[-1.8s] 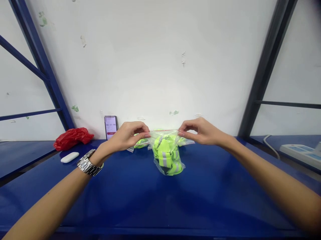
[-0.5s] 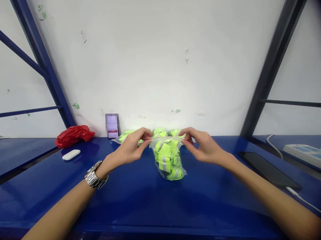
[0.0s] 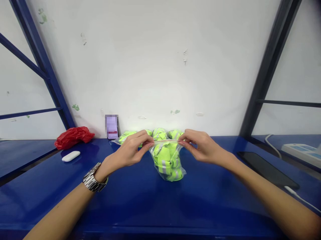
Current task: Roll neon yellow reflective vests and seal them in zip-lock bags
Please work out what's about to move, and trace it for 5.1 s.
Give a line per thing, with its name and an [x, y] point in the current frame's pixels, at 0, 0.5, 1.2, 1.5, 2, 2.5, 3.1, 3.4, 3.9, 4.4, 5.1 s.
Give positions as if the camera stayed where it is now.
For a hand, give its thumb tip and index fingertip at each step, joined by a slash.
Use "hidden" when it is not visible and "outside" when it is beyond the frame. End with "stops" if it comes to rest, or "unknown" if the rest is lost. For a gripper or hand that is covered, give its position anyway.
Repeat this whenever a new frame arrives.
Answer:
left hand: [152, 144]/[153, 146] [153, 145]/[153, 147] [151, 145]/[151, 148] [151, 145]/[150, 147] [151, 146]/[150, 149] [157, 146]/[158, 148] [156, 145]/[157, 147] [161, 145]/[162, 147] [162, 144]/[160, 147] [165, 145]/[162, 149] [165, 147]/[171, 145]

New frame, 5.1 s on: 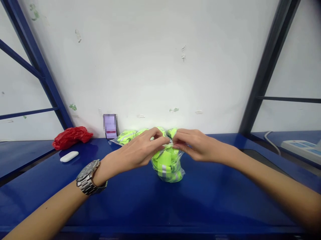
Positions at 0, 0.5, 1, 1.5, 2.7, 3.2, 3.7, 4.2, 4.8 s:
left hand: [162, 147]/[167, 145] [167, 147]/[167, 149] [167, 149]/[164, 153] [158, 142]/[162, 148] [161, 144]/[165, 148] [164, 145]/[159, 149] [157, 146]/[159, 150] [162, 146]/[160, 152] [160, 144]/[158, 148]
right hand: [177, 146]/[178, 150] [177, 147]/[177, 151] [180, 146]/[177, 151] [181, 145]/[177, 149] [184, 147]/[178, 147] [181, 145]/[179, 149] [185, 147]/[180, 149] [183, 147]/[177, 146] [187, 144]/[182, 146]

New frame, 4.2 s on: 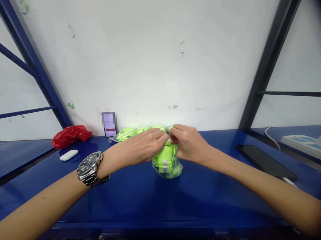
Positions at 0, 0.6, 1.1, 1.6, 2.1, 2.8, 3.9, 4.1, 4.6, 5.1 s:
zip-lock bag with rolled neon vest: [167, 160] [167, 158] [165, 160] [165, 161] [164, 161] [164, 161] [195, 132] stops
clear zip-lock bag: [124, 135] [124, 135] [124, 135] [124, 135] [124, 135] [124, 135] [124, 135] [119, 136] [135, 135] [158, 152]
neon yellow reflective strap vest: [125, 134] [125, 134] [125, 134] [125, 134] [125, 134] [125, 134] [125, 134] [120, 136] [135, 133] [157, 147]
left hand: [161, 143]/[159, 149] [159, 141]/[157, 145] [171, 141]/[168, 144] [158, 141]/[163, 143] [160, 140]/[157, 145] [154, 146]/[145, 151] [119, 144]/[123, 143] [115, 136]/[116, 137] [145, 149]/[147, 149] [161, 161]/[163, 166]
right hand: [182, 144]/[176, 143] [186, 141]/[182, 142] [184, 142]/[178, 144] [186, 143]/[179, 145] [183, 143]/[179, 144] [176, 146]/[178, 143] [197, 140]/[195, 126] [198, 135]/[197, 122] [167, 156]/[167, 156] [160, 166]/[165, 175]

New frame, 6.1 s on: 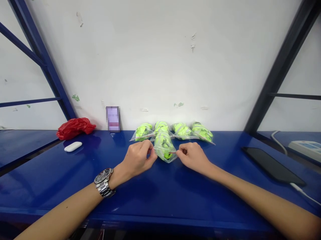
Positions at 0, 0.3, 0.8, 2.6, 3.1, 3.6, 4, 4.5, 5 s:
clear zip-lock bag: [165, 147] [168, 152] [168, 152] [150, 118] [166, 121] stops
neon yellow reflective strap vest: [164, 146] [167, 147] [165, 151] [185, 155] [188, 155] [192, 154] [179, 131] [175, 122] [168, 132]
left hand: [153, 150]/[152, 154] [159, 156]/[162, 153] [151, 141]/[151, 148] [135, 112]/[136, 119] [175, 155]/[180, 135] [178, 153]/[189, 141] [175, 115]/[176, 114] [165, 91]/[167, 90] [156, 99]/[149, 100]
right hand: [178, 153]/[184, 158] [174, 154]/[171, 146] [177, 146]/[179, 143] [185, 143]/[186, 145] unknown

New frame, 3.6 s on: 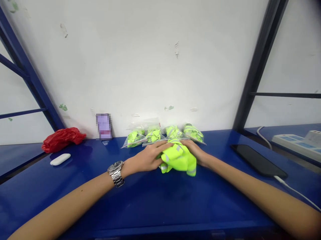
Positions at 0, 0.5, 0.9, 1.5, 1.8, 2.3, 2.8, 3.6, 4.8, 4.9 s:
neon yellow reflective strap vest: [178, 158] [165, 136] [160, 127] [156, 137] [154, 137] [150, 140] stops
left hand: [165, 158]/[175, 145] [160, 121]/[162, 119] [150, 98]/[152, 96] [143, 106]/[137, 107] [170, 141]/[162, 140] [164, 173]/[165, 161] [156, 169]/[164, 159] [166, 177]/[168, 158] [166, 175]/[159, 159] [165, 175]/[159, 158]
right hand: [179, 145]/[177, 147] [180, 140]/[181, 136] [180, 148]/[181, 138] [179, 146]/[179, 141] [176, 151]/[175, 146] [173, 163]/[168, 161] [171, 162]/[164, 156] [171, 162]/[168, 160] [174, 159]/[167, 154] [175, 160]/[168, 155]

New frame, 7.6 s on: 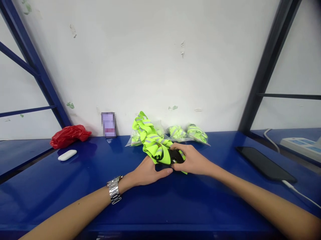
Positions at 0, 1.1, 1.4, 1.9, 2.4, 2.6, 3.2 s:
neon yellow reflective strap vest: [155, 142] [159, 144] [158, 143] [159, 144] [156, 146] [147, 148] [146, 150]
left hand: [171, 169]/[171, 155] [160, 154]/[160, 152] [156, 160]/[160, 160] [176, 172]/[172, 164] [180, 179]/[173, 167] [177, 181]/[179, 173] [178, 180]/[177, 177]
right hand: [174, 164]/[172, 155] [172, 149]/[169, 145] [170, 154]/[167, 153] [171, 154]/[166, 149] [169, 146]/[165, 148] [157, 157]/[154, 149] [158, 164]/[165, 170]

